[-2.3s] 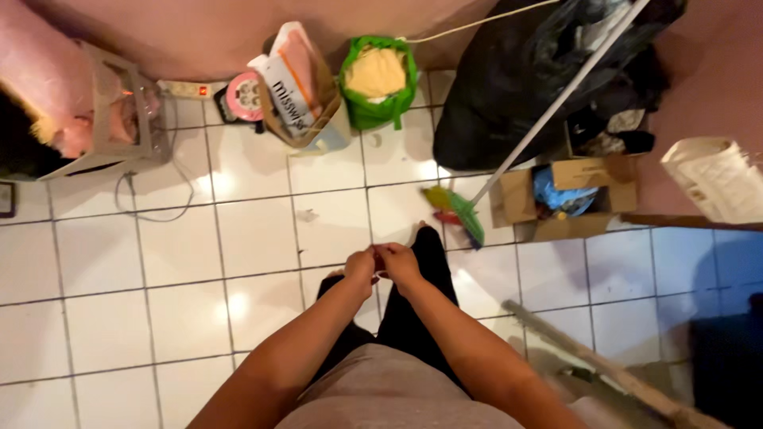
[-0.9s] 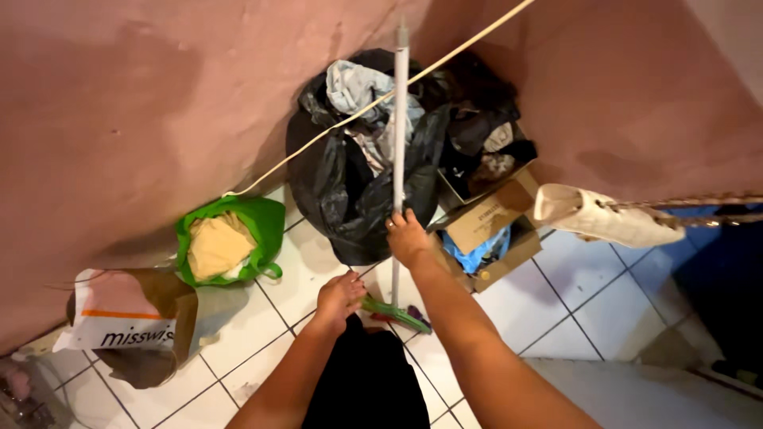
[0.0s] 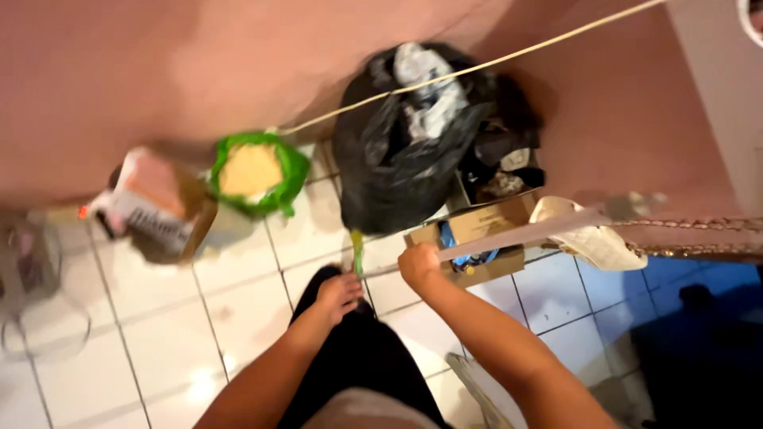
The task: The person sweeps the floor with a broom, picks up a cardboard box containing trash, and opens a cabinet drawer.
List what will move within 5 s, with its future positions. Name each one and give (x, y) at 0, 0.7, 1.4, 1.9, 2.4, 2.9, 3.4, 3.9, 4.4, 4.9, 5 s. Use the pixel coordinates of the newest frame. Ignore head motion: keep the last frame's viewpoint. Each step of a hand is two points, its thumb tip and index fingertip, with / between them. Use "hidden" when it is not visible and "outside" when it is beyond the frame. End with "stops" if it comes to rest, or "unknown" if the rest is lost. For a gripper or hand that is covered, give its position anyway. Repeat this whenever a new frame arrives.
broom with white handle and multicolored bristles: (446, 254) (302, 293) outside outside outside outside outside outside outside outside outside
left hand: (350, 277)/(356, 278) (251, 380)/(259, 375) outside outside outside outside outside outside outside outside outside
right hand: (411, 265)/(413, 264) (289, 318)/(294, 311) outside/(148, 415) outside outside outside outside outside outside outside outside

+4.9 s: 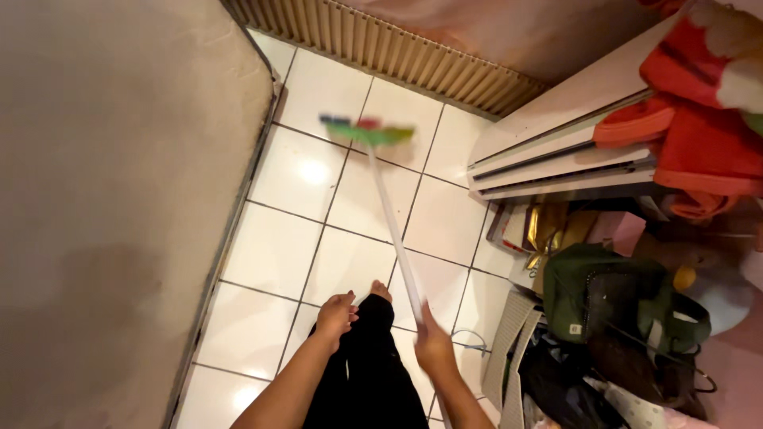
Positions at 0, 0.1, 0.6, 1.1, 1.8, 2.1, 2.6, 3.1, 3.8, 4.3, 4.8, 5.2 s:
broom with white handle and multicolored bristles: (393, 229) (394, 203) (399, 280) (433, 247) (418, 353) (455, 330) (416, 381) (465, 421) outside (376, 331) outside (340, 345)
left hand: (352, 296)/(354, 303) (358, 291)/(360, 297) (371, 304)/(370, 306) (349, 360)/(346, 359) (378, 394)/(369, 380) (411, 381)/(402, 363) outside/(391, 421) outside outside (362, 377)/(360, 354) outside (313, 426)/(314, 403)
right hand: (420, 330)/(427, 304) (407, 287)/(411, 259) (406, 375)/(416, 353) (424, 332)/(435, 309) outside (433, 403)/(445, 380) outside outside outside (351, 419)/(367, 394) outside outside/(330, 408)

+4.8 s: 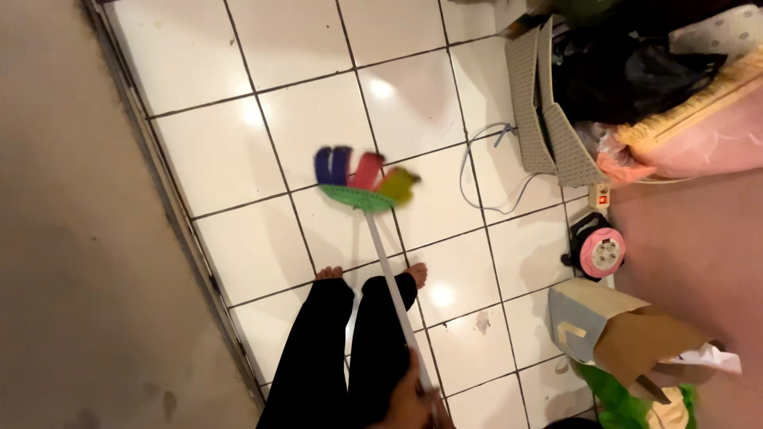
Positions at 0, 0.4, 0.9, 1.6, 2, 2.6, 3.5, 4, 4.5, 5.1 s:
broom with white handle and multicolored bristles: (386, 269) (314, 151) (267, 140) (255, 188) (252, 169) (391, 311) (446, 345) (326, 287) (440, 390) (320, 389)
left hand: (432, 385)/(414, 344) (338, 252)/(329, 233) (303, 197)/(290, 186) (315, 266)/(282, 238) (307, 215)/(280, 195) (476, 404)/(437, 374) outside/(473, 407) (367, 311)/(340, 296) outside (377, 412)/(346, 402)
right hand: (416, 394)/(424, 358) (344, 264)/(352, 231) (314, 232)/(309, 200) (312, 315)/(310, 284) (296, 249)/(294, 237) outside/(483, 408) outside (388, 356)/(374, 331) outside outside

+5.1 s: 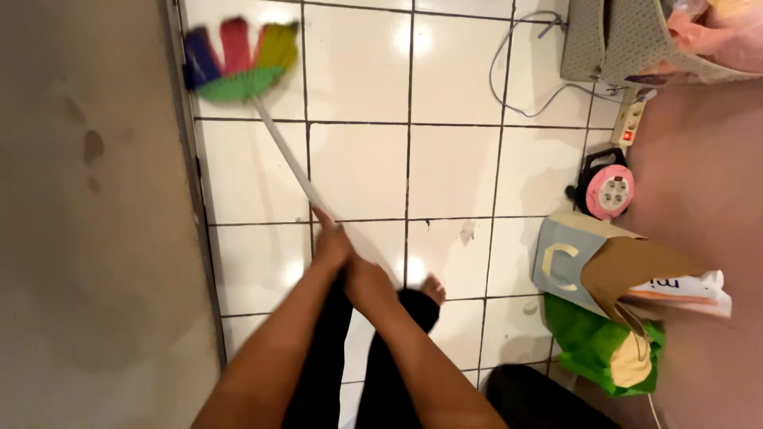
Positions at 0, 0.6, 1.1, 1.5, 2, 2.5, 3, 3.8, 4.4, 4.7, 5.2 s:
broom with white handle and multicolored bristles: (292, 161) (401, 261) (444, 168) (476, 313) (580, 252) (559, 233) (586, 255) (543, 265) (475, 331) (421, 234) (468, 287)
left hand: (347, 226)/(314, 207) (493, 353)/(450, 322) (467, 230)/(441, 200) (520, 423)/(491, 374) (565, 321)/(558, 290) (538, 303)/(535, 270) (570, 337)/(565, 299) (559, 389)/(544, 345) outside/(502, 399) (454, 320)/(426, 291) (532, 367)/(498, 335)
right hand: (359, 270)/(350, 256) (515, 406)/(504, 367) (477, 268)/(474, 249) outside/(525, 422) (559, 354)/(559, 340) (553, 325)/(537, 326) (569, 367)/(563, 353) outside/(565, 400) outside (471, 368)/(465, 338) (546, 403)/(537, 372)

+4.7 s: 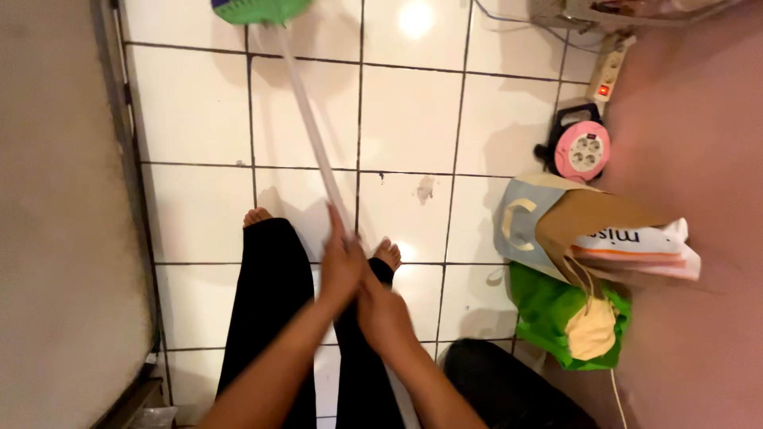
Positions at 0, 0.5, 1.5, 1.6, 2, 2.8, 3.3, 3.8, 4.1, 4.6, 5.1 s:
broom with white handle and multicolored bristles: (312, 131) (395, 224) (374, 273) (393, 298) (256, 275) (402, 352) (417, 268) (444, 387) (485, 320) (459, 413) (486, 395)
left hand: (354, 240)/(326, 207) (458, 313)/(426, 279) (455, 338)/(437, 324) (484, 400)/(447, 364) (336, 350)/(299, 318) outside (430, 323)/(412, 289) outside (495, 408)/(480, 369) outside outside
right hand: (362, 290)/(360, 256) (469, 352)/(463, 318) (475, 391)/(465, 361) outside/(488, 402) (355, 400)/(344, 367) outside (431, 372)/(435, 344) outside outside/(496, 428) outside outside

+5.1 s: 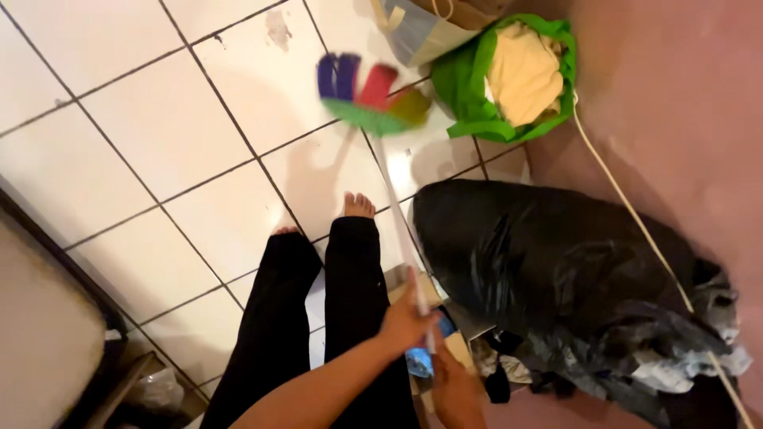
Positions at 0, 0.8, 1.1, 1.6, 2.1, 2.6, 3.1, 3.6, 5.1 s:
broom with white handle and multicolored bristles: (393, 203) (426, 249) (359, 268) (385, 246) (276, 240) (259, 175) (328, 268) (223, 185) (308, 331)
left hand: (438, 318)/(408, 266) (427, 355)/(419, 298) (379, 373)/(364, 315) (393, 381)/(379, 319) (335, 382)/(302, 316) (330, 244)/(296, 217) (421, 377)/(373, 333) (297, 218)/(264, 200) (408, 396)/(365, 365)
right hand: (442, 360)/(442, 334) (414, 383)/(423, 362) (371, 412)/(373, 392) (386, 422)/(386, 396) (338, 424)/(335, 382) (324, 291)/(316, 258) (448, 416)/(439, 376) (293, 259)/(281, 238) (404, 397)/(385, 366)

